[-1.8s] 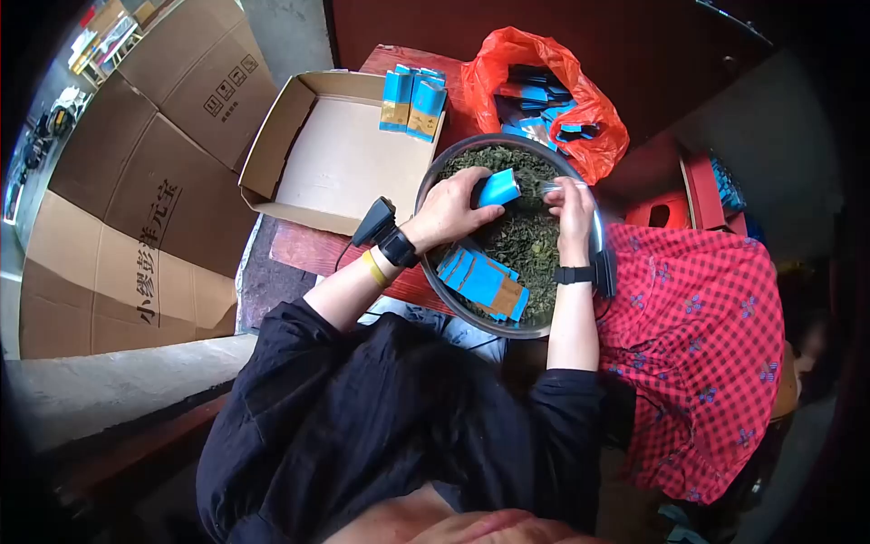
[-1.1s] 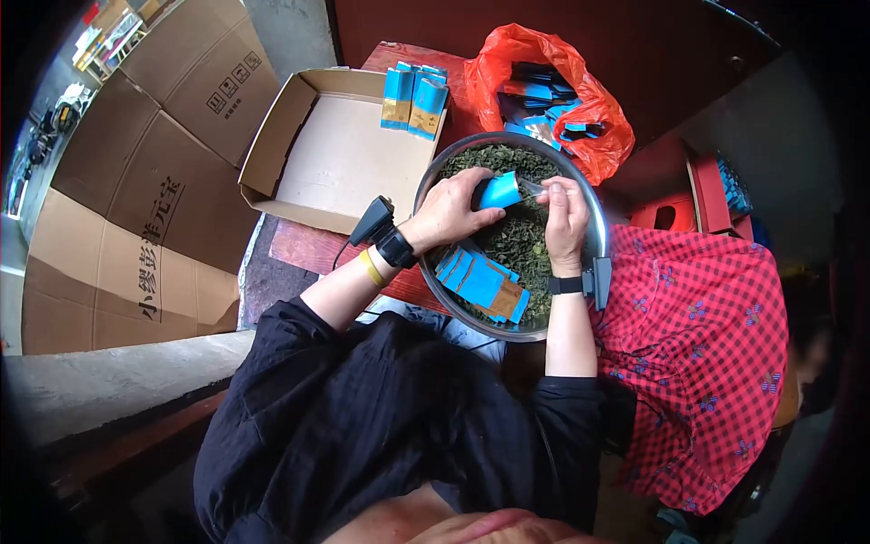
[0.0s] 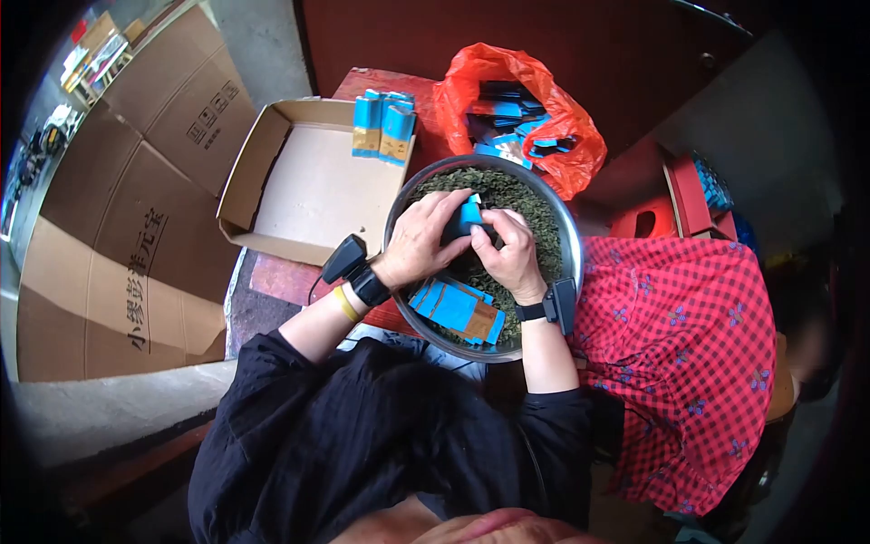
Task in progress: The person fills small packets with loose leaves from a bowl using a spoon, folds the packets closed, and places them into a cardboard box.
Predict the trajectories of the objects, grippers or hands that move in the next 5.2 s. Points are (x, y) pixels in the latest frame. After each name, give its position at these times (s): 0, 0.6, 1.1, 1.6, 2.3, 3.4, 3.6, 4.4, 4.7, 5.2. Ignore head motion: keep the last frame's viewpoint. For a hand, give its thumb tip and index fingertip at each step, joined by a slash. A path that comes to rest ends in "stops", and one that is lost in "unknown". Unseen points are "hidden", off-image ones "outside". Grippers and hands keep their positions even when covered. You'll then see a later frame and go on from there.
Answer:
clear plastic spoon: hidden (508, 220) (501, 219) (499, 213) hidden (498, 235) (502, 228) (506, 235) stops
blue and gold packet: (466, 215) (478, 239) (480, 245) (478, 237) (473, 221) (369, 134) stops
blue and gold packet: (468, 314) (468, 314) (468, 314) (468, 314) (468, 314) (468, 314) (468, 314) (479, 266) (480, 217) (463, 168)
left hand: (465, 239)/(467, 190) (461, 235)/(460, 230) (464, 242)/(461, 235) (462, 234)/(458, 227) (457, 222)/(456, 214) (353, 126)/(341, 122) (404, 152)/(407, 147) (459, 270)/(461, 257) (471, 218)/(473, 195) (446, 192)/(467, 141)
right hand: (476, 228)/(482, 216) (467, 260)/(468, 250) (472, 262)/(477, 255) (474, 246)/(483, 234) (482, 236)/(492, 223) (504, 212)/(498, 204) (520, 206)/(515, 197) (519, 211)/(510, 200) (501, 226)/(496, 204) (498, 212)/(495, 192)

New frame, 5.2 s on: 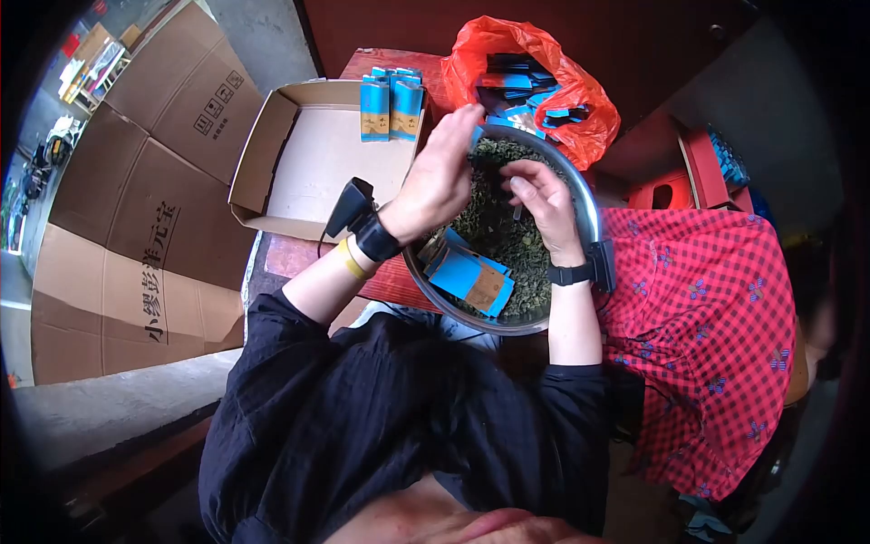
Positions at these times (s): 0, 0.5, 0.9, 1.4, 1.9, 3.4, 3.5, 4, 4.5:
clear plastic spoon: (518, 207) hidden hidden hidden hidden (538, 174) (523, 182) (546, 180) (545, 180)
blue and gold packet: (474, 137) (509, 185) (514, 170) (494, 187) (494, 195) (473, 182) (474, 184) (482, 188) (481, 184)
left hand: (459, 162)/(477, 110) (473, 188)/(497, 146) (479, 189)/(502, 154) (494, 220)/(493, 160) (500, 230)/(502, 172) (488, 204)/(478, 162) (487, 204)/(478, 164) (489, 214)/(479, 174) (486, 209)/(475, 177)
right hand: (513, 181)/(509, 162) (520, 176)/(511, 186) (560, 168)/(515, 176) (506, 184)/(506, 195) (529, 178)/(500, 176) (546, 176)/(547, 172) (535, 179)/(533, 175) (564, 164)/(551, 168) (507, 179)/(501, 175)

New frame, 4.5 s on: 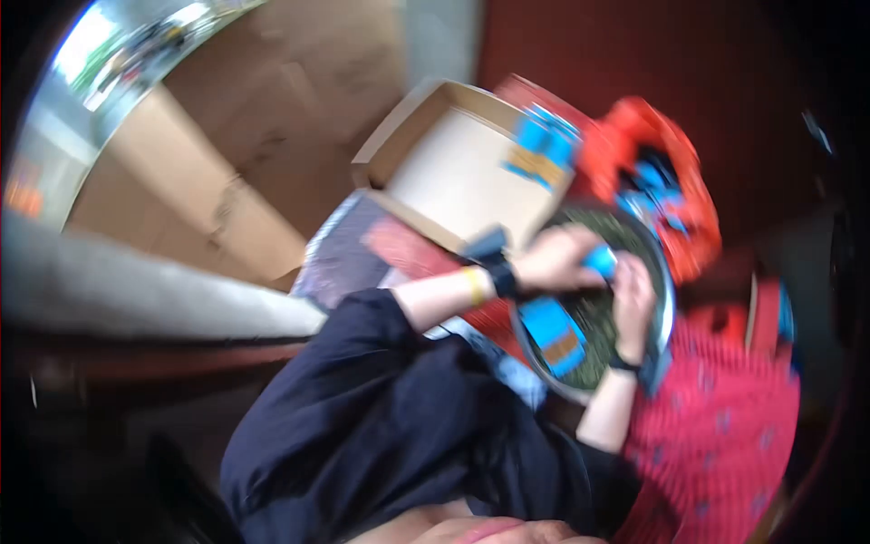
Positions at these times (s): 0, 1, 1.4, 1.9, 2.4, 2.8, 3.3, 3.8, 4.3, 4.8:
clear plastic spoon: (648, 277) (645, 276) (623, 259) (619, 271) (613, 261) (611, 273) (619, 265) (637, 268) (651, 292) (644, 291)
blue and gold packet: (600, 260) (598, 260) (597, 258) (595, 259) (593, 258) (594, 259) (594, 258) (595, 256) (596, 263) (612, 278)
right hand: (624, 265)/(618, 259) (662, 271)/(652, 268) (635, 271)/(636, 269) (634, 267)/(631, 266) (623, 269)/(624, 265) (626, 269)/(624, 268) (638, 272)/(636, 267) (663, 278)/(658, 274) (604, 276)/(609, 264) (606, 275)/(611, 276)

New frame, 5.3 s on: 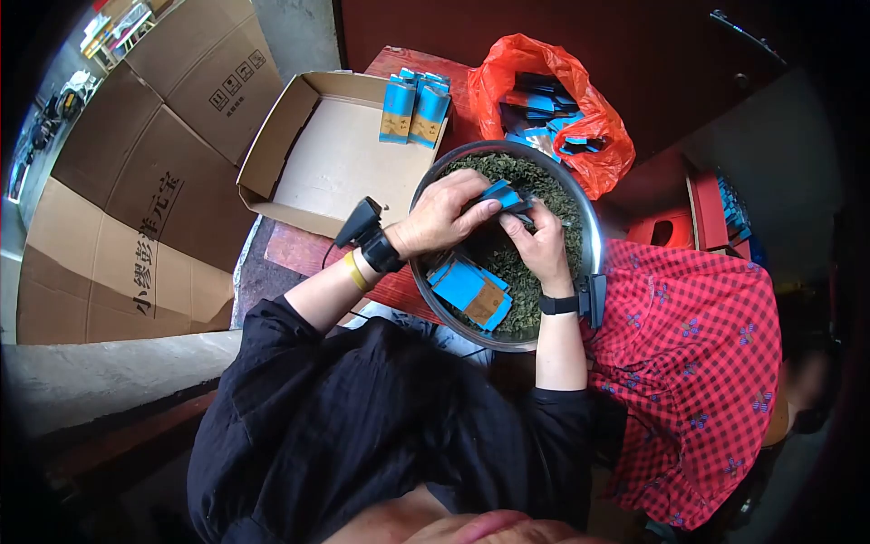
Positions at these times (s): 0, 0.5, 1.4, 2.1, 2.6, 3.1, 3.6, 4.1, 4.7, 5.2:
clear plastic spoon: (544, 221) (535, 222) (529, 222) hidden hidden hidden (526, 213) (527, 205) (519, 205) (526, 200)
blue and gold packet: (500, 199) (413, 116) (422, 121) stops
blue and gold packet: (473, 292) (473, 292) (473, 292) (501, 212) (495, 206) (494, 225) (481, 207) (485, 202) stops
left hand: (494, 204)/(484, 200) (411, 109)/(408, 109) (490, 225)/(493, 224) (486, 230)/(501, 210) (486, 219)/(502, 202) (501, 245)/(497, 203) (496, 223)/(486, 194) (495, 223)/(488, 181) stops
right hand: (504, 216)/(506, 203) (515, 205)/(512, 189) (476, 273)/(480, 263) (548, 190)/(534, 192) (528, 195)/(508, 200) (515, 214)/(502, 199) (539, 206)/(541, 198) (539, 210)/(544, 203) (529, 198)/(520, 197) (550, 196)/(537, 194)

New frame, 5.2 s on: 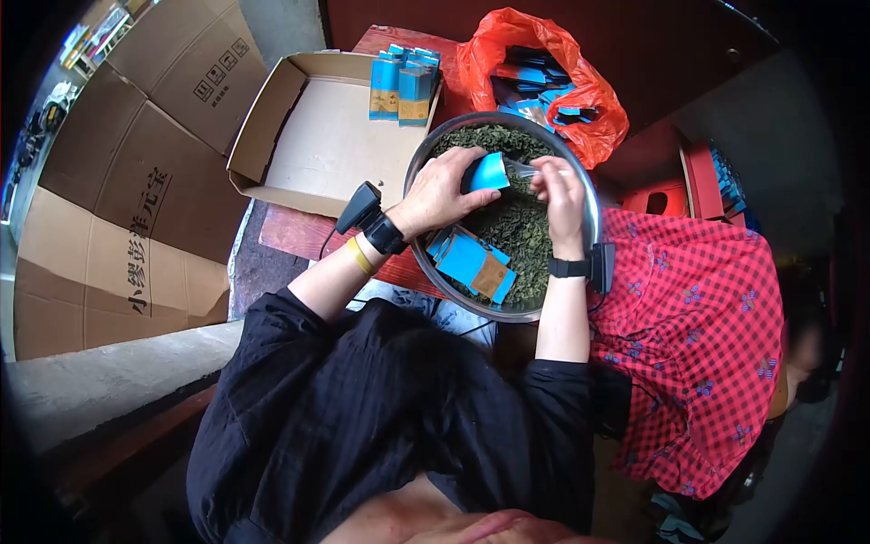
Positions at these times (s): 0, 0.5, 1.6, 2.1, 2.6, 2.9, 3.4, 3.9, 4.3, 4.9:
clear plastic spoon: (523, 169) (556, 176) (532, 163) (537, 173) (513, 171) (511, 175) (515, 182) (509, 171) (515, 176) (522, 189)
right hand: (548, 164)/(535, 163) (576, 170)/(575, 168) (555, 172)/(552, 168) (563, 165)/(553, 166) (524, 173)/(521, 170) (523, 176)/(519, 175) (525, 175)/(521, 174) (521, 171)/(516, 166) (532, 169)/(522, 168) (508, 190)/(510, 171)

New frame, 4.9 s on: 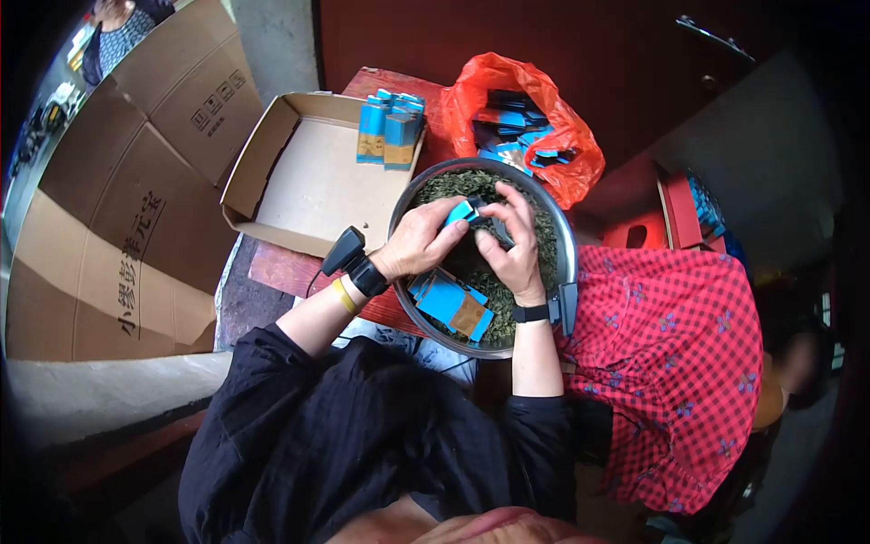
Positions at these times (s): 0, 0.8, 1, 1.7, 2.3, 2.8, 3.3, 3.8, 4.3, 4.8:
blue and gold packet: (459, 215) (479, 225) (480, 222) (429, 154) (352, 112) (359, 114) stops
blue and gold packet: (455, 309) (455, 309) (455, 309) (455, 309) (455, 309) (455, 309) (473, 293) (494, 210) (489, 210) (492, 218)
left hand: (463, 225)/(465, 200) (471, 234)/(473, 222) (470, 232)/(468, 225) (421, 145)/(421, 149) (348, 109)/(355, 112) (412, 120)/(415, 115) (465, 281)/(466, 273) (497, 211)/(507, 195) (479, 219)/(499, 193) (482, 231)/(494, 205)
right hand: (484, 233)/(486, 215) (484, 234)/(484, 227) (484, 227)/(492, 220) (496, 215)/(494, 198) (493, 219)/(490, 207) (514, 213)/(509, 205) (518, 220)/(508, 209) (507, 216)/(494, 215) (518, 211)/(504, 221) (512, 217)/(490, 225)

